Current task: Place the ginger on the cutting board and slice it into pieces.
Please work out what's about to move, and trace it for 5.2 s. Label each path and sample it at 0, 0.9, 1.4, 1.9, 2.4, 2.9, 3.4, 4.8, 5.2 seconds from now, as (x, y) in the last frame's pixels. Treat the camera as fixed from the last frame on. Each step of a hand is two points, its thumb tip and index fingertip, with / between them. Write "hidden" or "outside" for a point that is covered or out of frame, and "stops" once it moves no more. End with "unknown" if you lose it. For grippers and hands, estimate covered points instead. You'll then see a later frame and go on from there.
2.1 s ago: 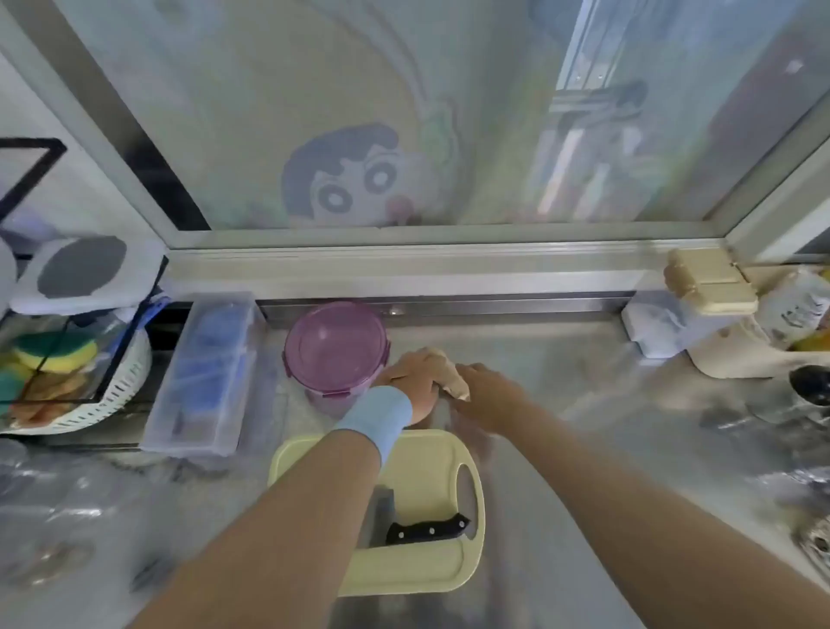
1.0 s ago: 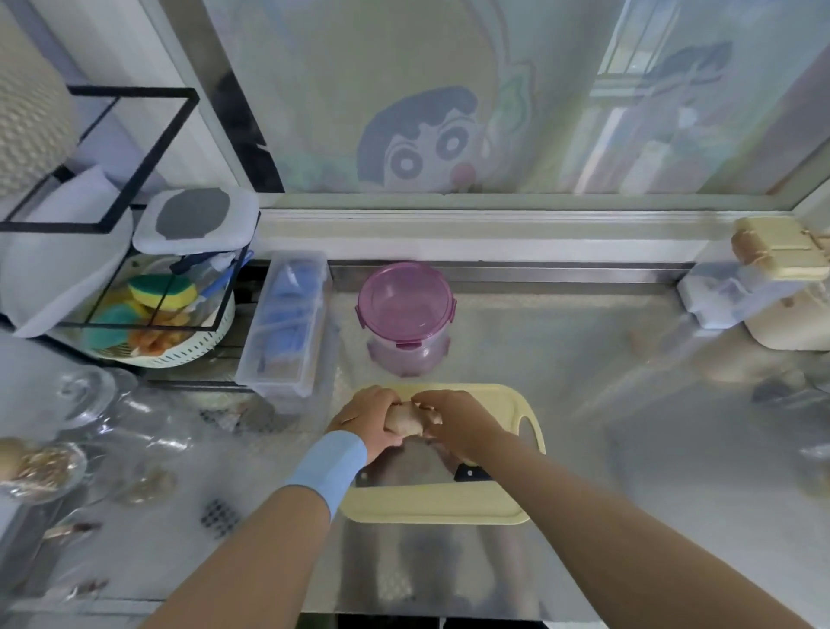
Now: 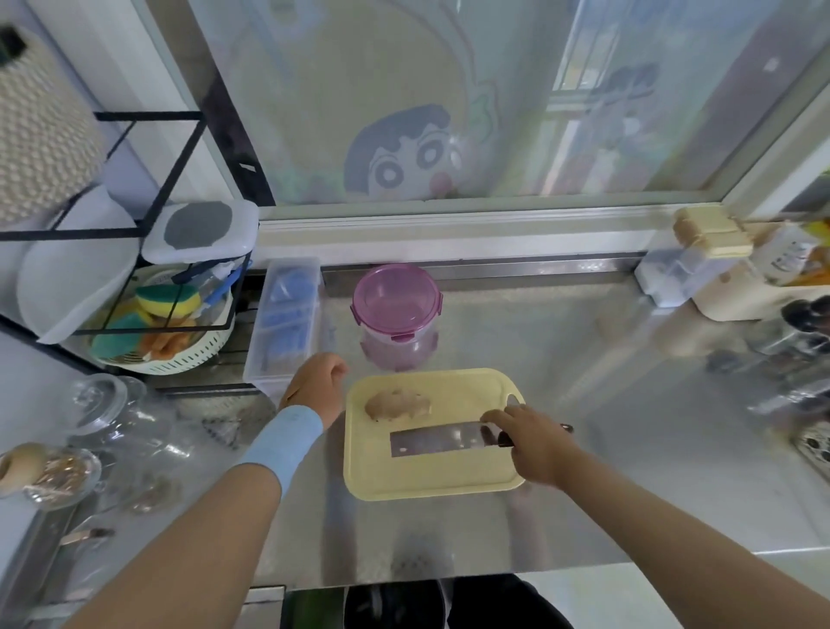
ginger root: (397, 405) (412, 425) (410, 431) (409, 426) (414, 421) (402, 416) (393, 426) (396, 443) (397, 445)
black-handled cleaver: (462, 437) (425, 405) (415, 405) (406, 412) (418, 401) (407, 403) (413, 392) (386, 423) (391, 437)
left hand: (331, 368)/(345, 372) (423, 437)/(406, 431) (393, 454)/(415, 448) (414, 442)/(420, 431) (414, 429)/(412, 415) (380, 424)/(395, 406) (405, 422)/(387, 407) (392, 453)/(399, 440) (392, 450)/(400, 433)
right hand: (525, 440)/(483, 415) (454, 427)/(447, 414) (442, 431)/(434, 420) (436, 428)/(430, 426) (448, 419)/(440, 415) (435, 422)/(427, 421) (441, 409)/(435, 412) (423, 439)/(411, 428) (436, 464)/(421, 447)

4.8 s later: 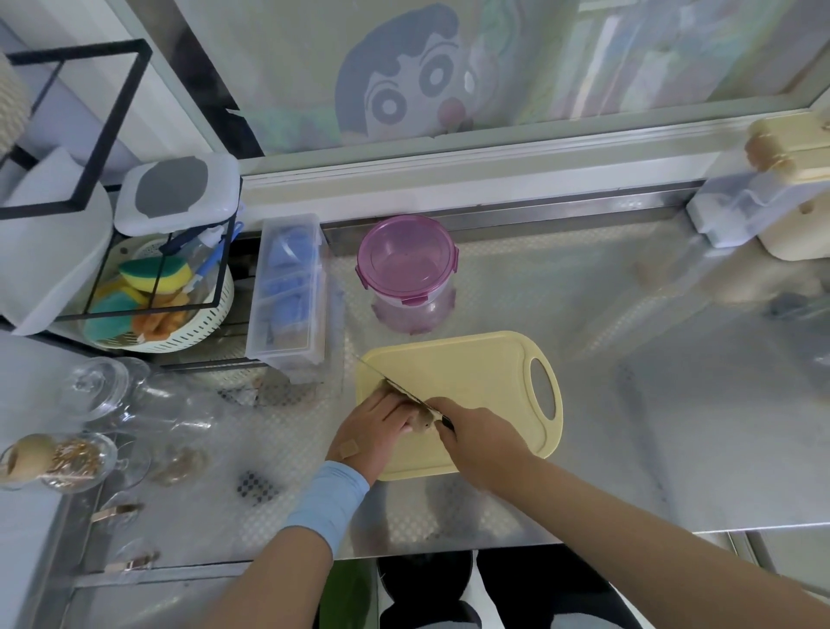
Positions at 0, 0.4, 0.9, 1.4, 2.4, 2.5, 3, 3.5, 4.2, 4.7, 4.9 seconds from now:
black-handled cleaver: (403, 392) (409, 407) (412, 407) (411, 405) (412, 394) (410, 392) (402, 383) (396, 379) (423, 353) (454, 350) (451, 355)
left hand: (409, 428)/(415, 415) (409, 425)/(416, 408) (404, 438)/(415, 412) (405, 437)/(415, 410) (400, 426)/(407, 408) (398, 425)/(406, 406) (397, 421)/(403, 406) (398, 420)/(403, 406) (401, 416)/(409, 392) (416, 418)/(419, 392) (422, 415)/(419, 389)
right hand: (441, 415)/(427, 402) (456, 442)/(439, 422) (467, 438)/(453, 427) (467, 436)/(457, 430) (456, 421)/(457, 427) (455, 419)/(455, 425) (447, 409)/(446, 417) (441, 403)/(439, 411) (456, 374)/(470, 390) (500, 384)/(484, 370) (498, 396)/(485, 381)

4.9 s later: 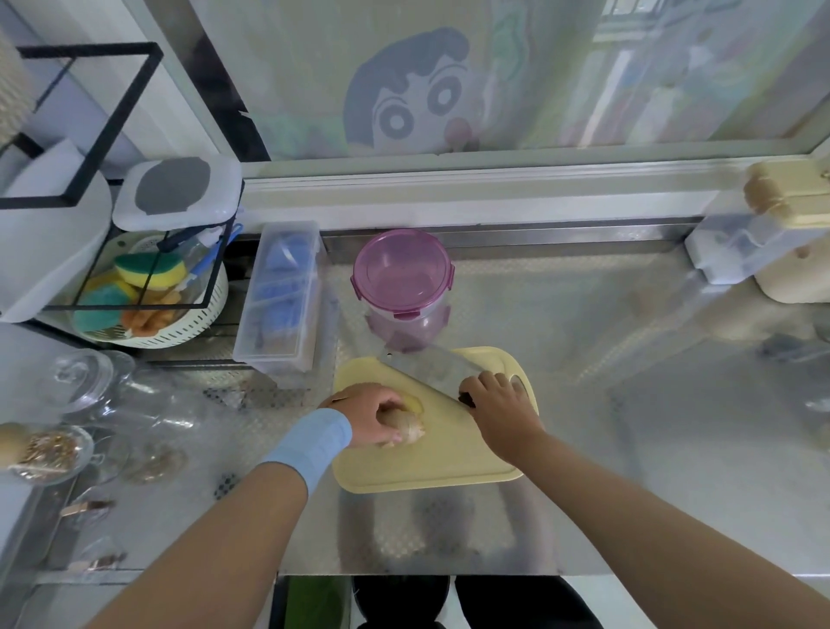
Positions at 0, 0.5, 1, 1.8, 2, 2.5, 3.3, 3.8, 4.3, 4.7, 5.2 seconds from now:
ginger root: (401, 425) (395, 430) (395, 430) (395, 430) (395, 430) (386, 421) (437, 431) (435, 434) (437, 437) (447, 435) (442, 427)
black-handled cleaver: (440, 372) (443, 365) (443, 365) (443, 365) (443, 365) (443, 365) (443, 372) (458, 359) (458, 369) (447, 389) (448, 387)
long ginger slice: (411, 405) (395, 397) (349, 370) (361, 388) (351, 377) (359, 375) stops
left hand: (404, 432)/(405, 405) (380, 395)/(388, 383) (334, 383)/(333, 357) (351, 398)/(355, 386) (354, 381)/(352, 373) (359, 405)/(369, 400) (426, 445)/(434, 415) (398, 410)/(421, 400) (428, 441)/(431, 408) (428, 437)/(434, 432) (434, 441)/(430, 422)
right hand: (484, 417)/(471, 402) (416, 396)/(407, 394) (376, 366)/(373, 366) (377, 392)/(375, 396) (359, 376)/(361, 375) (375, 442)/(380, 404) (500, 415)/(473, 384) (496, 396)/(483, 367) (495, 396)/(486, 387) (497, 406)/(477, 393) (500, 411)/(482, 395)

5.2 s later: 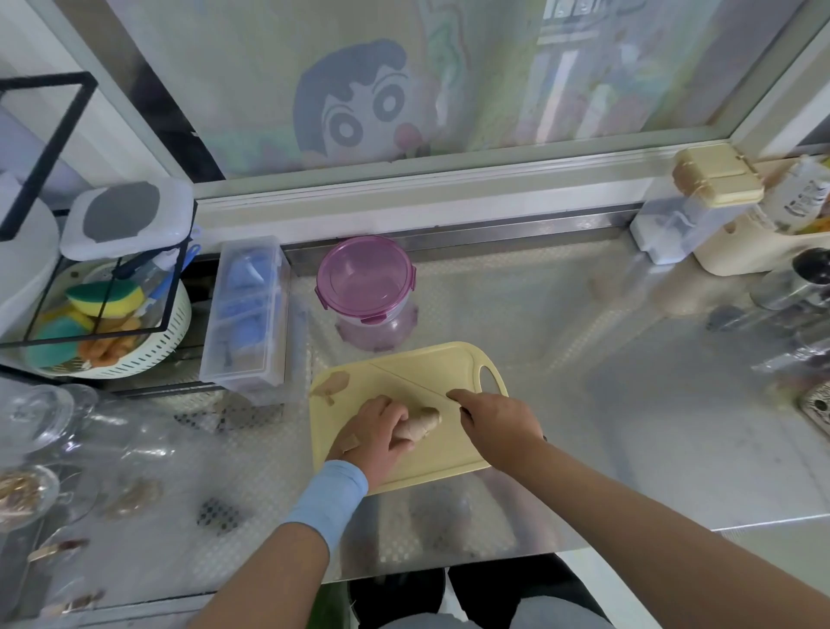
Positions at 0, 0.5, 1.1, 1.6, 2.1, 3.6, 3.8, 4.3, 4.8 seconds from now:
ginger root: (415, 425) (407, 425) (406, 429) (406, 423) (408, 423) (397, 438) stops
black-handled cleaver: (418, 385) (420, 380) (401, 388) (399, 395) (402, 390) (404, 345) (409, 348) (397, 369) (411, 367)
small ginger slice: hidden hidden hidden hidden hidden (414, 387) (413, 392) (365, 390) (316, 387)
left hand: (409, 439)/(402, 421) (418, 452)/(400, 412) (410, 432)/(409, 423) (410, 439)/(410, 415) (413, 439)/(410, 417) (402, 378)/(410, 374) (404, 381)/(406, 377) (348, 388)/(358, 384) (306, 384)/(311, 385)
right hand: (469, 403)/(451, 390) (463, 394)/(447, 383) (457, 402)/(439, 388) (468, 420)/(443, 402) (471, 413)/(447, 402) (452, 367)/(444, 355) (456, 374)/(444, 357) (454, 408)/(431, 389) (346, 384)/(331, 377)

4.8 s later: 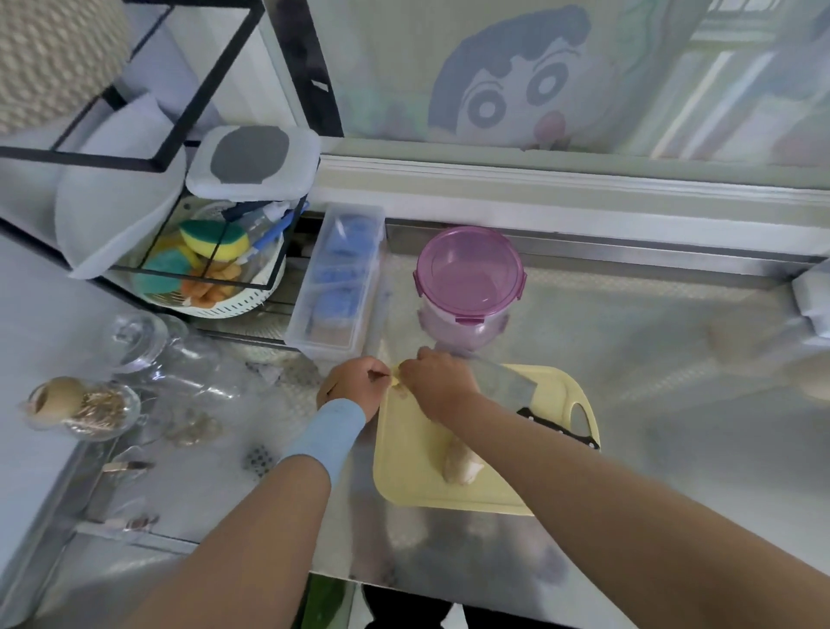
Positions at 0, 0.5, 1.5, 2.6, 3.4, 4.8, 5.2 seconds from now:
ginger root: (463, 460) (463, 460) (478, 442) (473, 461) (483, 450) stops
black-handled cleaver: (502, 389) (502, 389) (505, 383) (528, 395) (488, 411) (493, 436) (492, 431)
left hand: (385, 372)/(389, 375) (388, 367)/(396, 368) (491, 470)/(491, 433) (456, 441)/(505, 445) (493, 462)/(489, 459) (481, 461)/(489, 451) (480, 460)/(486, 452)
right hand: (424, 382)/(409, 370) (419, 378)/(409, 372) (563, 447)/(542, 393) (561, 432)/(540, 397) (546, 434)/(522, 417) (565, 475)/(544, 461) (552, 455)/(537, 452)

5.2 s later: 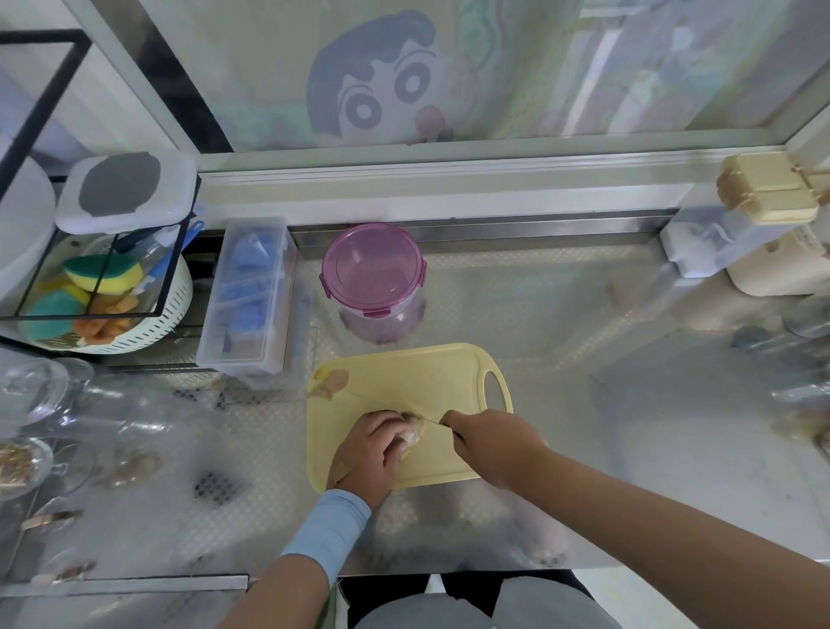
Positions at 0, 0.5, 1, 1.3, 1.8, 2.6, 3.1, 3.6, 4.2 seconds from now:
black-handled cleaver: (405, 411) (401, 409) (427, 365) (445, 364) (427, 364) (402, 361) (408, 403) (404, 421) (406, 420)
small ginger slice: hidden (420, 407) (420, 407) (423, 412) (381, 395) (314, 368) stops
left hand: (399, 440)/(407, 432) (400, 440)/(407, 434) (403, 413)/(407, 419) (425, 398)/(430, 396) (419, 399)/(419, 401) (319, 366)/(319, 358) (405, 447)/(408, 443) (402, 440)/(408, 439) (401, 442)/(406, 438)
right hand: (461, 423)/(453, 423) (455, 422)/(455, 425) (470, 393)/(475, 407) (466, 380)/(459, 370) (447, 374)/(442, 365) (434, 378)/(428, 370) (456, 423)/(437, 408) (464, 439)/(447, 427) (465, 436)/(450, 426)

